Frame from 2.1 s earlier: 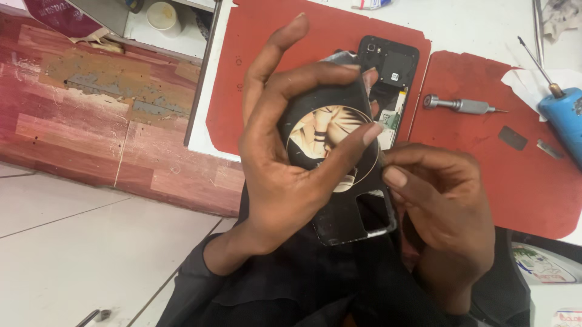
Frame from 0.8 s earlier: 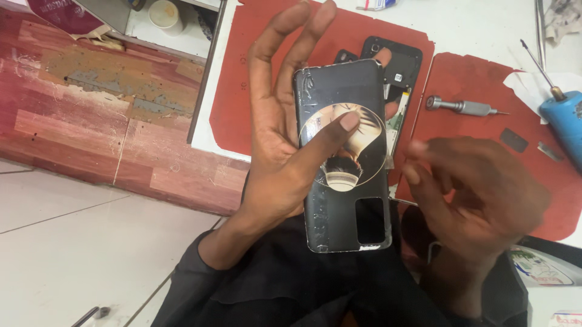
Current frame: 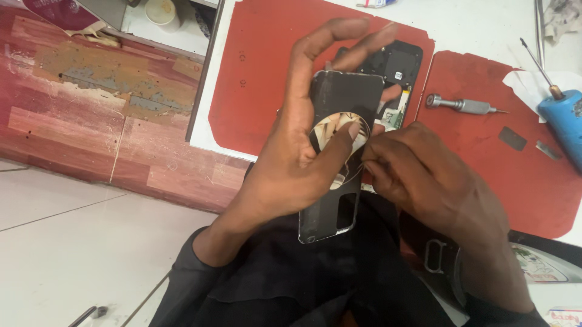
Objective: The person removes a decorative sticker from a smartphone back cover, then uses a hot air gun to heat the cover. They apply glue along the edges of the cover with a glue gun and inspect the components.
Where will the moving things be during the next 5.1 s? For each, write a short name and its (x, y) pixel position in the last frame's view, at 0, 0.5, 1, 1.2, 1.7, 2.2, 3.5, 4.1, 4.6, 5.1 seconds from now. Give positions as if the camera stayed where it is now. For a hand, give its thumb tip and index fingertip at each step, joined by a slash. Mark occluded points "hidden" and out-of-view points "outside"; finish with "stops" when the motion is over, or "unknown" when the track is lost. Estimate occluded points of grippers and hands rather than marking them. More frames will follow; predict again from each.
black phone back cover with portrait: (338, 154) (336, 156) (349, 154) (363, 150) (397, 100) (413, 104) (496, 112) (465, 89) (455, 81) (448, 61)
left hand: (355, 121)/(345, 33) (354, 125)/(321, 17) (368, 121)/(349, 51) (374, 123)/(364, 61) (427, 190)/(397, 146) (377, 138)/(378, 126) (213, 68)/(200, 67) (370, 168)/(351, 180) (398, 178)/(404, 165) (383, 167)/(388, 145)
right hand: (367, 169)/(374, 147) (400, 178)/(391, 166) (390, 177)/(380, 174) (427, 164)/(409, 186) (396, 161)/(403, 156) (444, 155)/(426, 183) (518, 153)/(483, 168) (494, 130)/(455, 154) (485, 116)/(453, 114) (425, 153)/(451, 106)

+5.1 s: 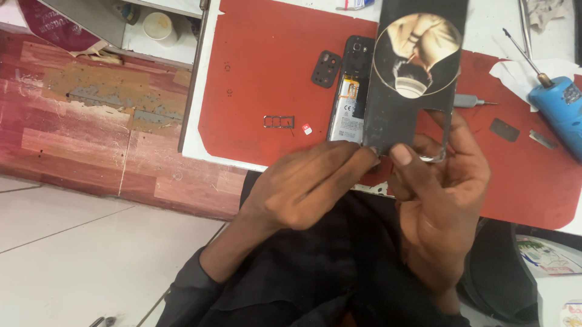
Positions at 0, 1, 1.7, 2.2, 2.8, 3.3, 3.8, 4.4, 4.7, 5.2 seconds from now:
black phone back cover with portrait: (416, 64) (399, 84) (388, 89) (355, 109) (373, 158) (397, 149) (394, 137) (420, 142) (444, 146) (437, 161)
clear adhesive tape strips: hidden hidden (306, 141) (260, 104) (207, 63) (271, 108) (283, 144) (321, 149) (319, 151) (315, 155)
left hand: (362, 171)/(362, 148) (344, 104)/(335, 82) (338, 171)/(339, 117) (296, 105)/(309, 105) (135, 32)/(132, 35) (255, 111)/(256, 102) (310, 132)/(311, 132) (358, 149)/(359, 143) (358, 147)/(361, 149) (351, 145)/(359, 147)
right hand: (401, 155)/(427, 107) (373, 176)/(389, 144) (402, 176)/(404, 146) (377, 186)/(380, 160) (412, 209)/(411, 189) (446, 210)/(435, 193) (441, 201)/(425, 188) (402, 172)/(379, 175) (382, 148)/(384, 145) (374, 148)/(386, 136)

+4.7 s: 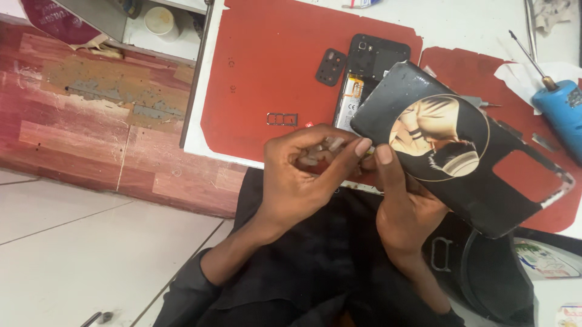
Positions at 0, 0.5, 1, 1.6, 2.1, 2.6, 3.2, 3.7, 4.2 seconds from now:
black phone back cover with portrait: (450, 147) (443, 162) (439, 171) (454, 187) (462, 136) (476, 96) (482, 107) stops
clear adhesive tape strips: (323, 151) (318, 155) (284, 124) (242, 54) hidden hidden (332, 164) hidden hidden
left hand: (361, 147)/(365, 149) (355, 145)/(362, 147) (327, 114)/(327, 128) (236, 51)/(237, 36) (241, 92)/(247, 110) (363, 160)/(369, 150) (348, 163)/(349, 186) (375, 147)/(396, 138) (397, 190)/(446, 172)
right hand: (386, 149)/(388, 145) (378, 148)/(390, 136) (370, 167)/(390, 148) (395, 211)/(401, 200) (459, 162)/(448, 177) (513, 160)/(519, 146) (544, 188)/(573, 144) (431, 186)/(420, 173) (393, 205)/(369, 184)

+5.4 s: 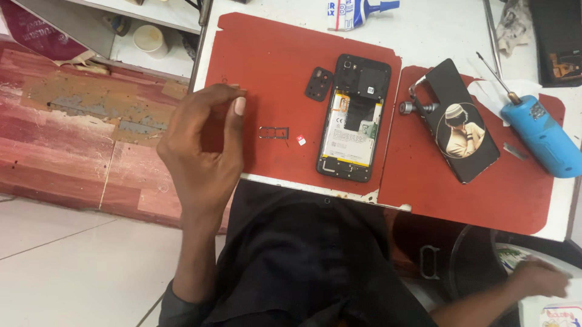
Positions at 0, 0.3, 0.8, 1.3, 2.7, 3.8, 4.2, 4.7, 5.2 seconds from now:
blue rotary glue remover tool: (542, 134) (542, 134) (542, 134) (542, 134) (435, 178) (355, 205) (357, 208) (468, 198) (510, 120)
black SIM tray: (274, 133) (275, 133) (273, 115) hidden (268, 112) stops
left hand: (242, 103)/(239, 97) (269, 138)/(264, 120) (266, 115)/(258, 108) (310, 141)/(340, 108) (362, 131)/(384, 95) (308, 123)/(335, 136) (295, 118)/(321, 123) (232, 161)/(256, 151) (49, 114)/(80, 109)
right hand: (547, 248)/(571, 269) (504, 239)/(530, 253) (533, 242)/(536, 244) unknown

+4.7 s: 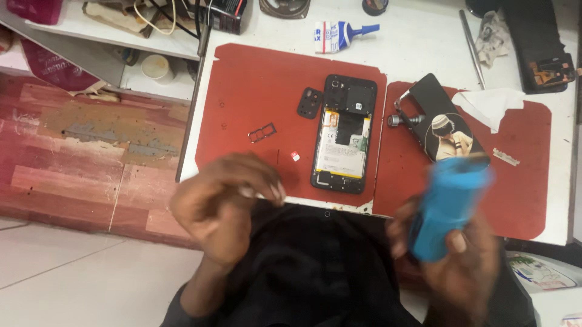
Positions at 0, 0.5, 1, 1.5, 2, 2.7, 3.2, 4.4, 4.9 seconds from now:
black phone back cover with portrait: (442, 127) (441, 129) (401, 139) (376, 124) (326, 139) (265, 113) (261, 111) (286, 117) (298, 127)
blue rotary glue remover tool: (448, 207) (485, 132) (539, 137) (455, 147) (441, 165) (349, 260) (353, 259) (348, 257) (347, 257)
left hand: (224, 183)/(247, 172) (62, 147)/(90, 141) (263, 169)/(275, 155) (382, 196)/(386, 164) (353, 168)/(353, 111) (262, 114)/(305, 76) (247, 110)/(299, 80) (270, 113)/(336, 115) (277, 120)/(343, 136)
right hand: (449, 230)/(424, 193) (426, 157)/(484, 130) (482, 148)/(503, 135) (418, 153)/(440, 141) (401, 171)/(416, 160) (355, 249)/(324, 226) (350, 248)/(330, 220) (342, 250)/(329, 216) (343, 250)/(329, 219)

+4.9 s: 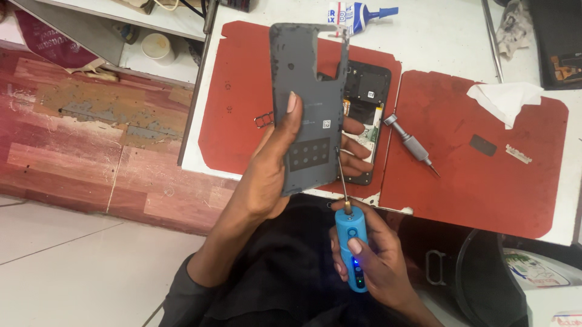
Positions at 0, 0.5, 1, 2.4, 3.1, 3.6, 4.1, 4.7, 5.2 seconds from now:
black phone back cover with portrait: (309, 109) (313, 111) (302, 109) (308, 115) (307, 116) (329, 131) (331, 138) (335, 147) (341, 156)
blue rotary glue remover tool: (352, 247) (347, 249) (353, 244) (361, 235) (362, 236) (370, 227) (378, 225) (374, 226) (389, 221)
left hand: (288, 100)/(355, 122) (294, 102)/(360, 137) (329, 130)/(354, 129) (311, 117)/(359, 128) (295, 110)/(360, 136) (329, 135)/(367, 146) (341, 159)/(359, 146) (349, 170)/(365, 119) (351, 185)/(366, 145)
right hand: (348, 240)/(335, 208) (343, 240)/(332, 208) (347, 235)/(337, 204) (352, 228)/(347, 194) (351, 229)/(349, 196) (360, 217)/(358, 186) (370, 217)/(370, 176) (366, 216)/(363, 183) (382, 212)/(383, 174)

